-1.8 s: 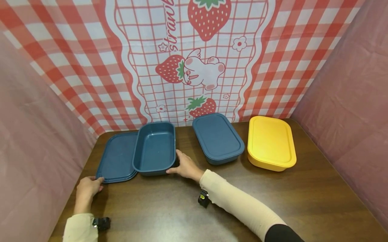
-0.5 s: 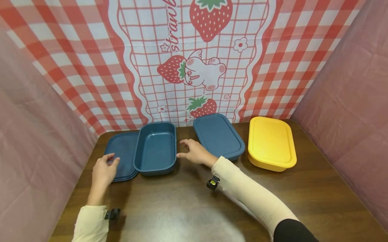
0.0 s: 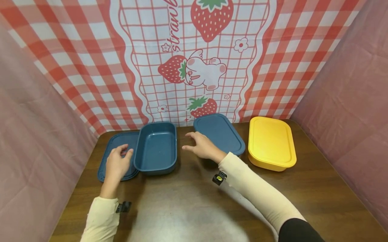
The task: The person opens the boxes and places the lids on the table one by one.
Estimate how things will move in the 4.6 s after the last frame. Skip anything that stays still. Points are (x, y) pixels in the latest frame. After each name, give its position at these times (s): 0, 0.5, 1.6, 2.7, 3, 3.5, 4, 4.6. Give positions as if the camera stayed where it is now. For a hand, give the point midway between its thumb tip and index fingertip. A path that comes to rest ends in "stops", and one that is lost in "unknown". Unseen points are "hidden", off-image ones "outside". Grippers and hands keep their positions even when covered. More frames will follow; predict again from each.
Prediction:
left hand: (134, 146) (145, 140) (170, 139) (193, 143) (197, 144) (203, 147) (204, 149) (205, 150)
right hand: (188, 141) (193, 137) (207, 136) (218, 137) (221, 137) (226, 137) (230, 138) (235, 136)

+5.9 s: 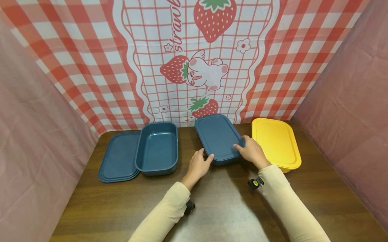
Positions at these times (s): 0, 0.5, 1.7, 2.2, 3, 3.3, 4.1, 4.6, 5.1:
blue plastic lid: (219, 137) (219, 137) (220, 137) (220, 136) (226, 138) (228, 138) stops
blue plastic box: (221, 151) (221, 151) (223, 150) (223, 149) (227, 151) (229, 151) stops
right hand: (241, 140) (241, 139) (244, 142) (244, 143) (249, 146) (252, 147) stops

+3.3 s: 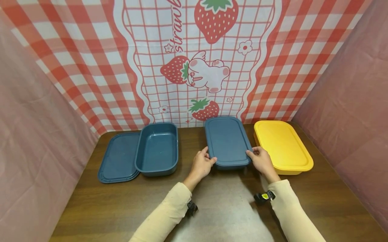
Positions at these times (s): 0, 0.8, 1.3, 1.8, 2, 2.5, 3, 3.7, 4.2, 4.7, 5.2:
left hand: (215, 151) (216, 153) (217, 153) (217, 154) (216, 153) (219, 153) (226, 157) (237, 164) stops

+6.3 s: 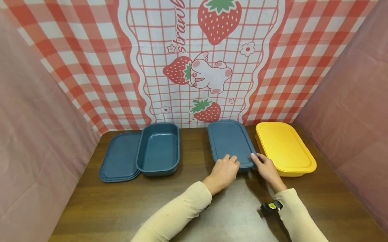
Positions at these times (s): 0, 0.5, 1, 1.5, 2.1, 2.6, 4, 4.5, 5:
blue plastic lid: (232, 143) (232, 143) (232, 142) (232, 141) (232, 136) (229, 133) (215, 132) (210, 132) (206, 135)
blue plastic box: (234, 155) (234, 156) (242, 168) (242, 167) (242, 163) (242, 158) (233, 147) stops
left hand: (240, 167) (239, 166) (239, 164) (240, 162) (239, 158) (235, 157) (221, 155) (217, 154) (214, 155)

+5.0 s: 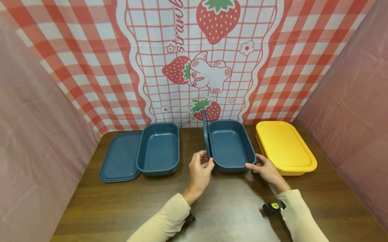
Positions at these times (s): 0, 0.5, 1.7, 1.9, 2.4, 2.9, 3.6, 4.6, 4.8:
blue plastic lid: (206, 134) (202, 138) (200, 140) (200, 141) (199, 141) (198, 142) (198, 143) stops
left hand: (213, 155) (209, 155) (207, 159) (207, 160) (204, 160) (203, 162) (204, 165) stops

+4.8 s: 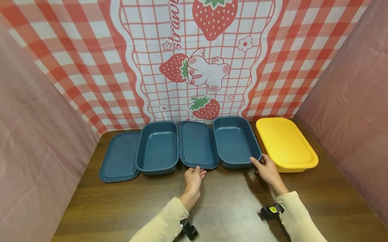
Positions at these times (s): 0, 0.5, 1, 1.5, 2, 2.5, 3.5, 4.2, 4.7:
left hand: (203, 166) (203, 167) (202, 167) (202, 168) (207, 170) (211, 167) (215, 162) (213, 155) (218, 153)

